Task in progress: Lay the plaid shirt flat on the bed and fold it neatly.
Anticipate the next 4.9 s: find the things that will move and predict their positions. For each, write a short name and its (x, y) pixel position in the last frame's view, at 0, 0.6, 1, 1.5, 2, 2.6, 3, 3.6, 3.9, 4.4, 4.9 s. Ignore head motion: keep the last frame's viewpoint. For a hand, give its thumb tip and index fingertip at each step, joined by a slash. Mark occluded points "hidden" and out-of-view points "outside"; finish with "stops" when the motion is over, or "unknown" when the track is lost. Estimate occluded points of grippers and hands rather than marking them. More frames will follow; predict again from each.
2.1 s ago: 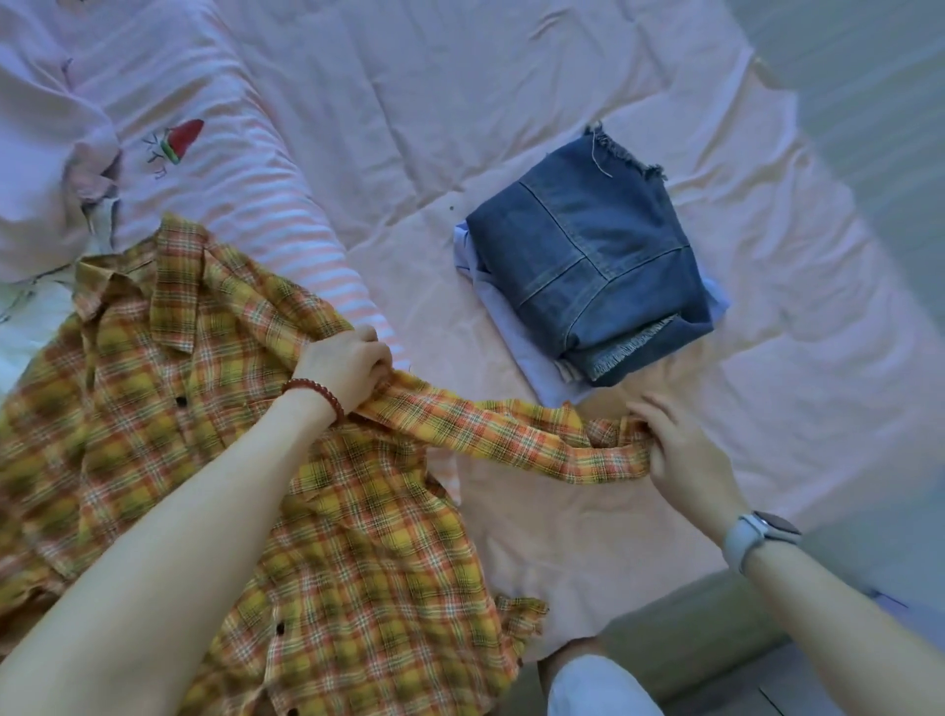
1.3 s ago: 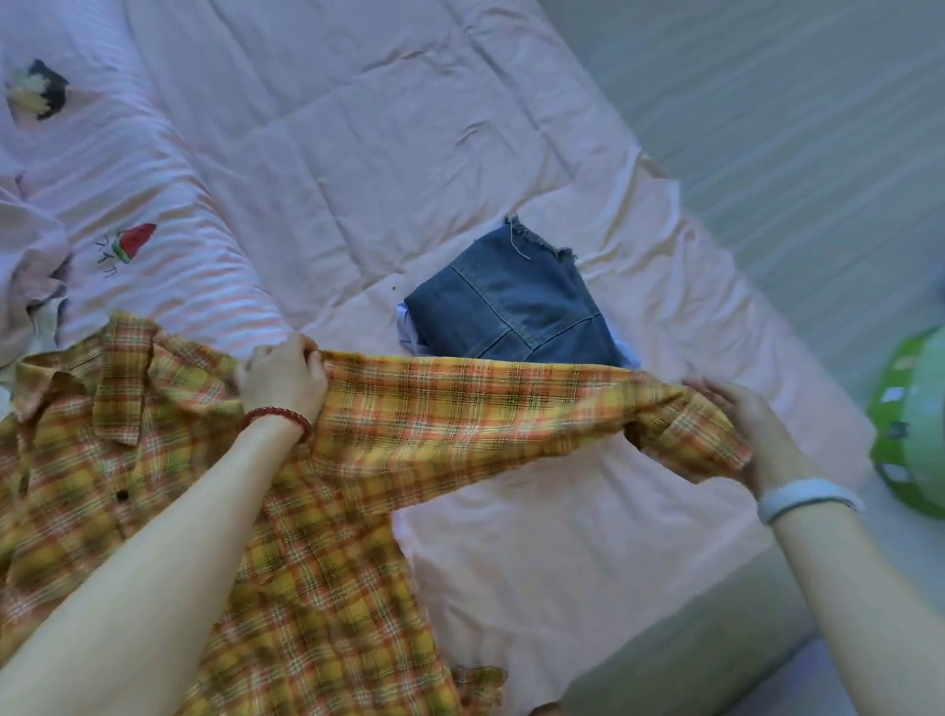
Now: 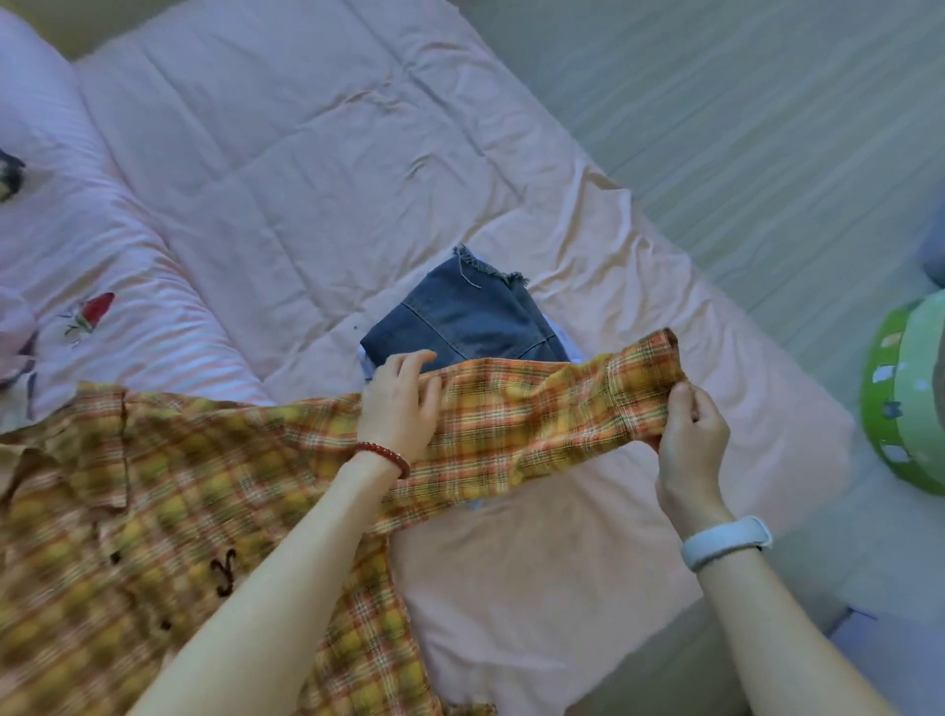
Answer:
yellow plaid shirt: (199, 561) outside (147, 676) (111, 695) (192, 634) (175, 659) (149, 685) (147, 698) (164, 682) (168, 682) (152, 695)
left hand: (432, 375)/(429, 352) outside outside outside outside outside outside outside outside outside outside
right hand: (675, 383)/(649, 386) outside outside outside outside outside outside outside outside outside outside

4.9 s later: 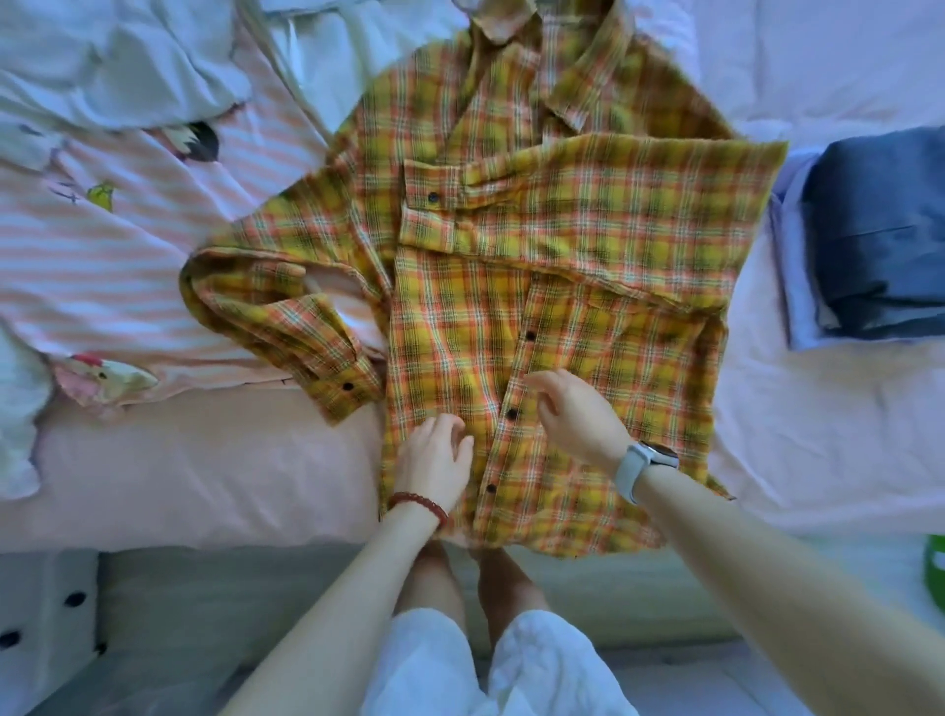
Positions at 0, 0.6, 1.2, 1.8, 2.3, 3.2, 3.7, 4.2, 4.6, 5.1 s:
yellow plaid shirt: (546, 295) (551, 264) (544, 242) (518, 249) (514, 261) (521, 264) (525, 273) (520, 284) stops
left hand: (467, 429)/(459, 419) (473, 136)/(469, 90) (467, 137)/(469, 102) (338, 172)/(325, 183) (258, 254)/(260, 260) (409, 419)/(403, 412) (421, 445)/(409, 428) (378, 473)/(384, 492) (402, 489)/(399, 508) (365, 519)/(370, 530)
right hand: (541, 389)/(525, 370) (554, 82)/(538, 61) (556, 26)/(549, 19) (433, 152)/(435, 127) (374, 307)/(374, 285) (477, 431)/(476, 392) (470, 423)/(459, 423) (511, 485)/(491, 436) (499, 510)/(487, 477) (503, 497)/(517, 515)

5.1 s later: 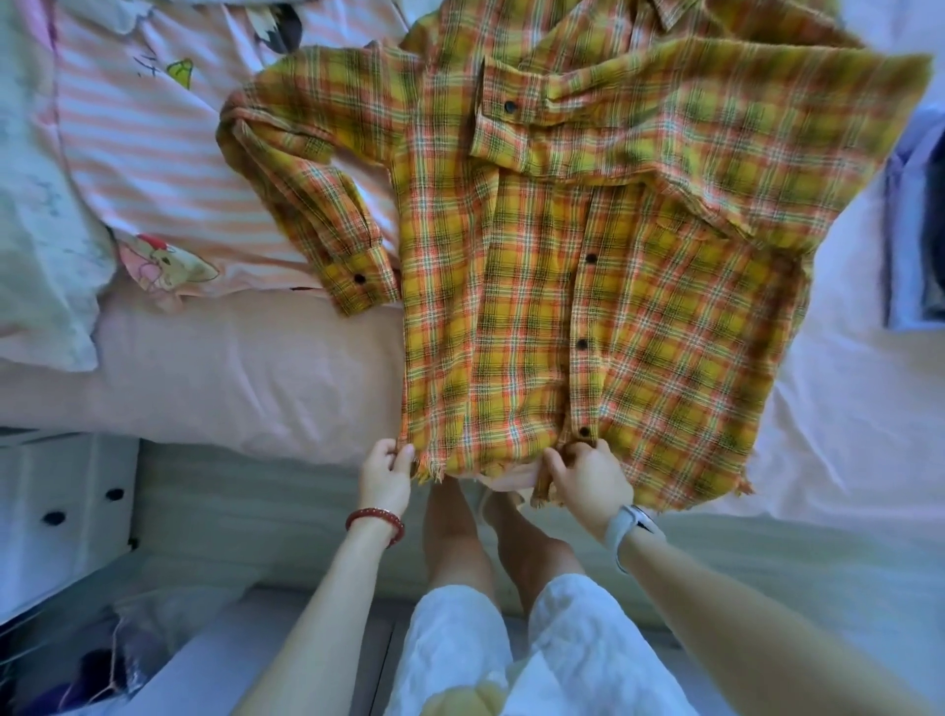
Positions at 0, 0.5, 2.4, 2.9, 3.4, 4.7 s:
yellow plaid shirt: (598, 221) (597, 221) (584, 181) (571, 195) (545, 183) (601, 161)
left hand: (406, 444)/(409, 455) (389, 445)/(394, 455) (269, 165)/(259, 158) (189, 276)/(202, 271) (150, 184)/(149, 188) (471, 45)/outside
right hand: (549, 442)/(560, 464) (582, 469)/(580, 478) (363, 121)/(350, 64) (384, 206)/(371, 183) (349, 199)/(325, 153) (661, 93)/(648, 107)

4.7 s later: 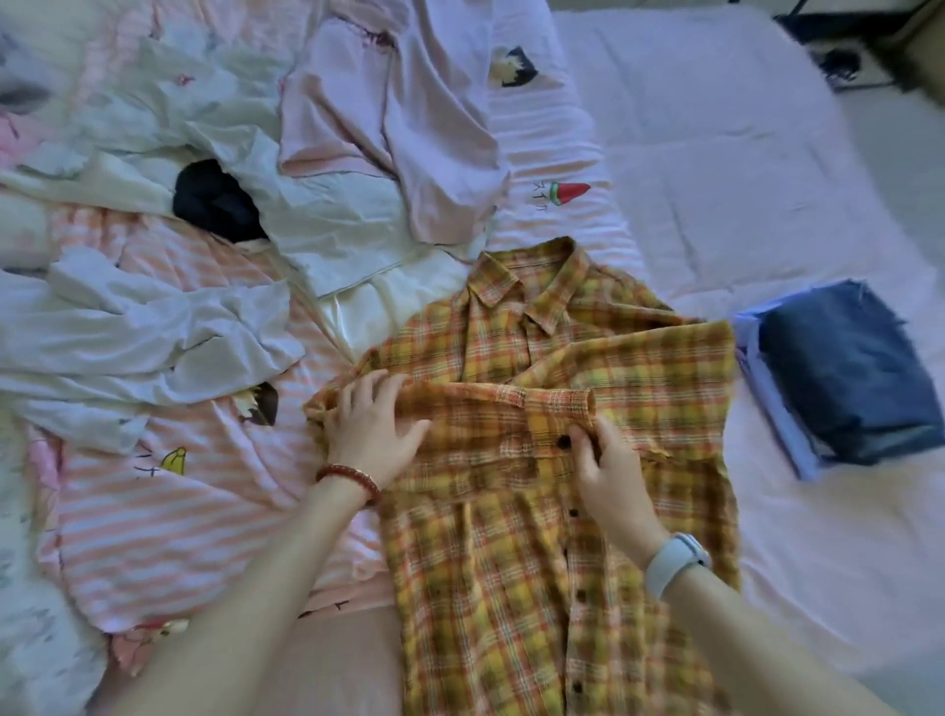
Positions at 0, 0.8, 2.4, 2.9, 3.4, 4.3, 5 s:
yellow plaid shirt: (546, 480) (576, 451) (564, 405) (576, 477) (589, 558) (586, 566) (592, 554)
left hand: (424, 410)/(403, 370) (520, 394)/(497, 370) (490, 269)/(477, 282) unknown
right hand: (572, 428)/(568, 447) (720, 381)/(724, 384) (606, 264)/(614, 276) unknown

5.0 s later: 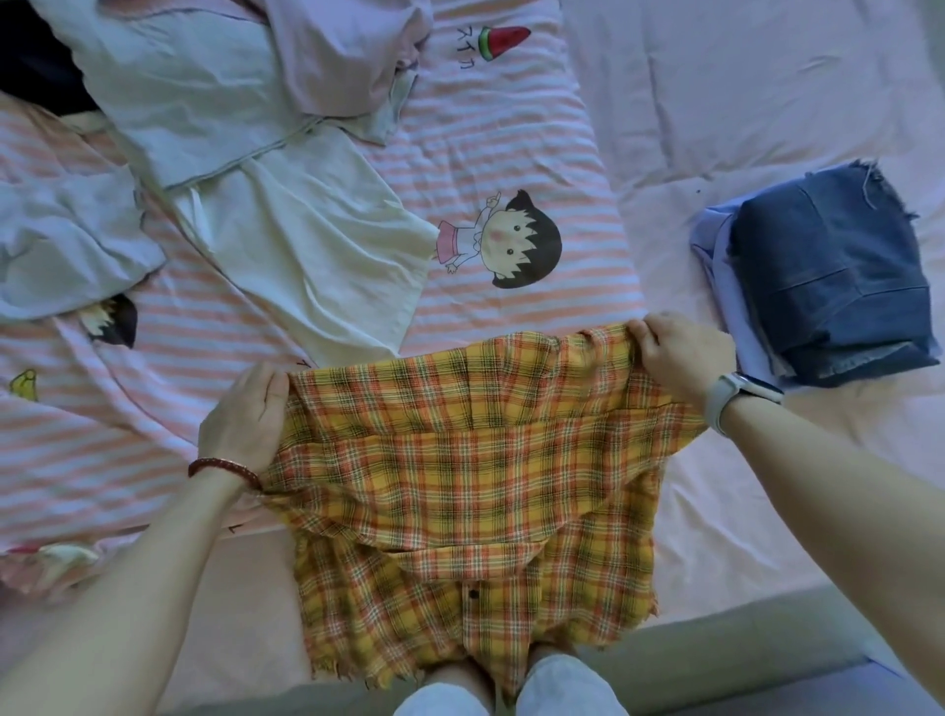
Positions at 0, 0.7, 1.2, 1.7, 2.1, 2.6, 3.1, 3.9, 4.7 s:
yellow plaid shirt: (480, 487) (475, 484) (469, 477) (434, 301) (442, 365) (452, 403) (449, 401) (445, 400) (463, 380)
left hand: (272, 374)/(270, 378) (333, 382)/(315, 339) (314, 379)/(305, 366) (214, 152)/(188, 110) (260, 457)/(262, 404) (294, 448)/(288, 436) (247, 342)/(244, 353) (470, 371)/(456, 319) (505, 323)/(494, 287)
right hand: (637, 312)/(654, 341) (592, 360)/(589, 319) (628, 333)/(632, 328) (664, 106)/(670, 87) (639, 360)/(647, 354) (609, 419)/(609, 403) (508, 356)/(507, 313) (630, 286)/(632, 291) (650, 309)/(650, 302)

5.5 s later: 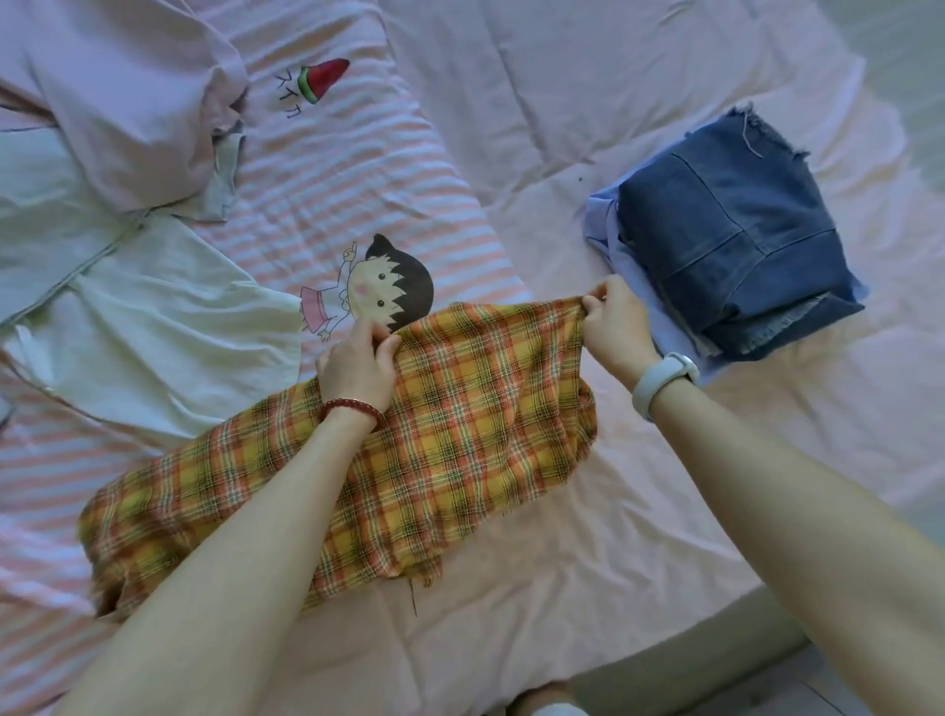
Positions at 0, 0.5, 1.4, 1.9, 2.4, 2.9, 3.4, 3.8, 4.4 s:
yellow plaid shirt: (362, 458) (383, 454) (398, 452) (385, 458) (365, 469) (355, 487) (283, 523) (268, 529) (246, 540)
left hand: (391, 329)/(387, 339) (490, 317)/(479, 289) (488, 321)/(484, 286) (397, 391)/(369, 346) (464, 456)/(439, 410) (360, 458)/(352, 430) (125, 575)/(155, 548) (191, 542)/(148, 501) (149, 565)/(129, 554)
right hand: (589, 296)/(589, 302) (565, 438)/(570, 429) (576, 382)/(566, 333) (563, 340)/(566, 332) (560, 398)/(564, 390) (480, 429)/(492, 412) (168, 590)/(162, 536) (289, 544)/(301, 495) (276, 513)/(289, 478)

